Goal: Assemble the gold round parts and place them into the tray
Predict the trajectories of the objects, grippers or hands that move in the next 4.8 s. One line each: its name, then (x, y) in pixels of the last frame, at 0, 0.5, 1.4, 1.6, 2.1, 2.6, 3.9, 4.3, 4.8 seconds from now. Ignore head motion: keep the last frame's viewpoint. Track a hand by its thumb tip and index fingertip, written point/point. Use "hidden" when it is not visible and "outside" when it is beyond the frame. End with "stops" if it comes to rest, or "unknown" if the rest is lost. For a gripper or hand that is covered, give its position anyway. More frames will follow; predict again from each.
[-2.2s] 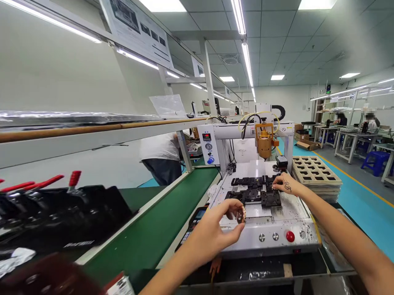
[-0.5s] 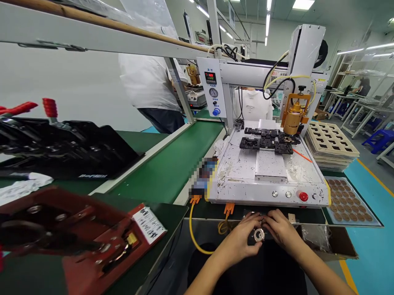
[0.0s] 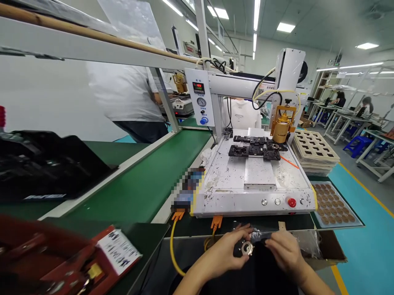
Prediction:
gold ring-shaped part: (247, 248) (250, 247) (245, 251) (245, 252) (243, 253) (245, 253) (238, 254) (252, 275) outside
clear plastic film: (260, 236) (260, 235) (252, 228) (251, 229) (256, 235) (261, 232) (255, 238) (275, 248) hidden
left hand: (244, 261)/(252, 246) (249, 261)/(254, 247) (242, 263)/(250, 248) (242, 264)/(249, 249) (240, 265)/(247, 253) (242, 267)/(248, 252) (234, 265)/(241, 253) (246, 288)/(253, 274) outside
right hand: (272, 246)/(264, 245) (293, 189)/(291, 184) (252, 235)/(249, 234) (253, 236)/(248, 232) (264, 250)/(258, 252) (289, 182)/(288, 177) (253, 263)/(248, 265) (293, 247)/(295, 250) (332, 218)/(336, 214)

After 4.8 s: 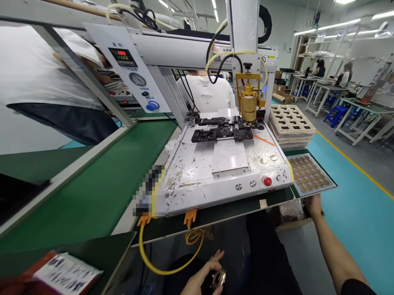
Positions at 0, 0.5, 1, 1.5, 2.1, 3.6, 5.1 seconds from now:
gold ring-shaped part: (219, 279) (222, 262) (222, 246) (206, 258) (209, 258) (198, 252) (121, 274)
small gold disc: hidden hidden (252, 230) (232, 238) (209, 259) (198, 251) (120, 273)
left hand: (218, 290)/(220, 275) (224, 271)/(225, 253) (229, 254)/(224, 236) (195, 261)/(210, 240) (197, 265)/(212, 242) (197, 263)/(195, 243) unknown

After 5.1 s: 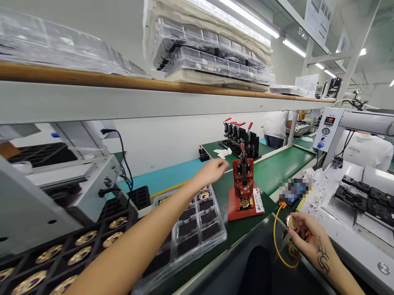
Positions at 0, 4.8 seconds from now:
left hand: (234, 164)/(231, 170) (290, 272)/(274, 255)
right hand: (289, 228)/(288, 216) outside

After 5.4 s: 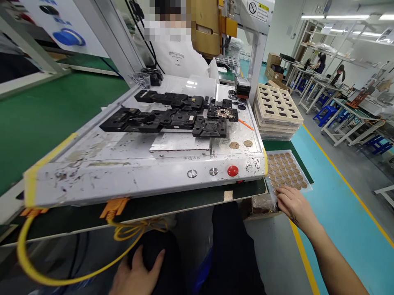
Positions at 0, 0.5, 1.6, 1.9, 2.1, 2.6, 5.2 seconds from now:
clear sheet of gold discs with black backs: (272, 193) (280, 186) outside hidden outside outside hidden
left hand: (162, 246)/(140, 247) (188, 239)/(189, 231) (298, 208)/(300, 207) unknown
right hand: (279, 200)/(275, 202) (287, 179)/(287, 184) outside outside outside (249, 273)/(244, 281) outside

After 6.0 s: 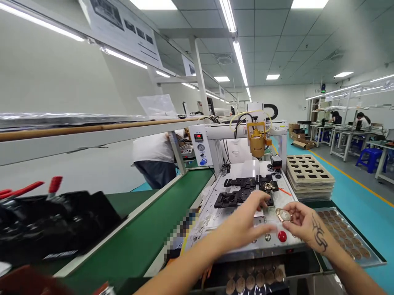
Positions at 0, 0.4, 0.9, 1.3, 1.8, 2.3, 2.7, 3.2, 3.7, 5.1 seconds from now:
gold ring-shaped part: (268, 186) (266, 180) (263, 173) (239, 186) (232, 218) (220, 266) (228, 281) outside outside outside
gold ring-shaped part: (283, 216) (325, 215) (283, 186) (268, 186) (266, 183) (263, 179) stops
small gold disc: (279, 212) (279, 212) (279, 212) (279, 212) (279, 212) (279, 212) (271, 229) (257, 262) outside outside
left hand: (274, 224)/(273, 199) (270, 184)/(268, 182) (269, 177)/(267, 174) (246, 192)/(246, 187) (231, 227)/(235, 216) (219, 278)/(221, 255) (229, 293)/(232, 266) outside/(228, 281) outside/(221, 292) outside
right hand: (279, 224)/(281, 213) (321, 221)/(320, 211) (280, 191)/(283, 185) (266, 186)/(268, 185) (266, 184)/(267, 185) (297, 230)/(304, 234) (278, 211)/(283, 211) (256, 258)/(259, 256) (238, 294)/(246, 294) outside

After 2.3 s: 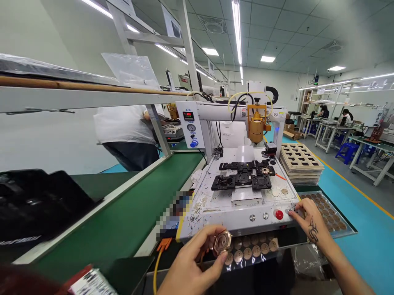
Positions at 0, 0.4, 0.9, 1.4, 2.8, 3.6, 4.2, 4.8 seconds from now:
gold ring-shaped part: (222, 242) (230, 254) (222, 271) (218, 283) (224, 288) (222, 281) (213, 286) (175, 285)
small gold disc: (276, 193) (269, 208) (257, 236) (241, 267) (222, 290) (220, 280) (211, 285) (173, 287)
red toggle press: (43, 285) (43, 285) (43, 285) (43, 285) (43, 285) (43, 285) (43, 285) outside
left hand: (224, 251)/(224, 232) (235, 263)/(233, 241) (221, 269)/(229, 254) (210, 283)/(223, 263) (217, 290)/(229, 266) (219, 292)/(214, 257) (212, 289)/(214, 290) outside
right hand: (291, 209)/(297, 212) (273, 194)/(278, 193) (257, 233)/(258, 231) (241, 263)/(246, 263) (231, 279)/(239, 291) (228, 282)/(226, 285) (216, 294)/(212, 272) outside/(170, 280)

